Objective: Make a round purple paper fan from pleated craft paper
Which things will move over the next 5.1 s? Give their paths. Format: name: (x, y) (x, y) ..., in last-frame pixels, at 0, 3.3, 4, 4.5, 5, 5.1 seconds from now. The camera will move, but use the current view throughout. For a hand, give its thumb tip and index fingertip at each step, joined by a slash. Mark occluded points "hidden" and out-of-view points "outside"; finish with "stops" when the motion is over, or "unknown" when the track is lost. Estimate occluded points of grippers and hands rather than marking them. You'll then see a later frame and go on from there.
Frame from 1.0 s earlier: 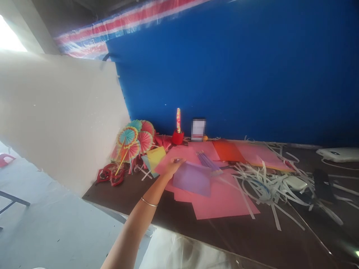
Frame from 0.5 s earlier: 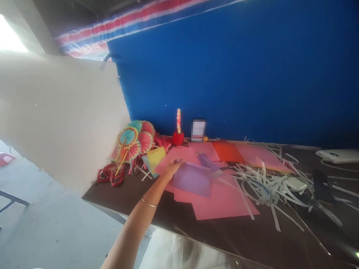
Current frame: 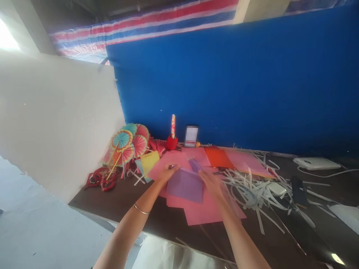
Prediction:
right hand: (201, 169)/(198, 170) (311, 220)/(310, 218) (319, 237)/(323, 227) (320, 237)/(321, 227) unknown

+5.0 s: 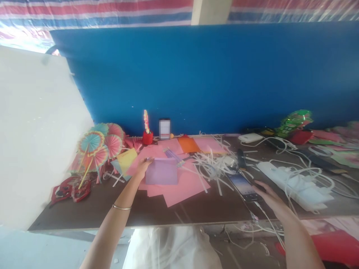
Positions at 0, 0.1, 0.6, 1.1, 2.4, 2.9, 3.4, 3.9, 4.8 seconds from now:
purple craft paper sheet: (162, 172) (161, 172) (164, 174) (164, 174) (165, 176) (163, 173) (164, 165) (165, 155) (165, 151)

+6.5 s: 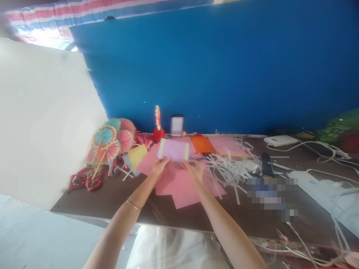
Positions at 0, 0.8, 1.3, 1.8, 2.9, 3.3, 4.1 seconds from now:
right hand: (183, 159)/(188, 161) (184, 158)/(185, 158) (188, 156)/(185, 157) (190, 157)/(191, 154) (188, 162)/(189, 158) (188, 161)/(189, 159) (181, 164)/(178, 161)

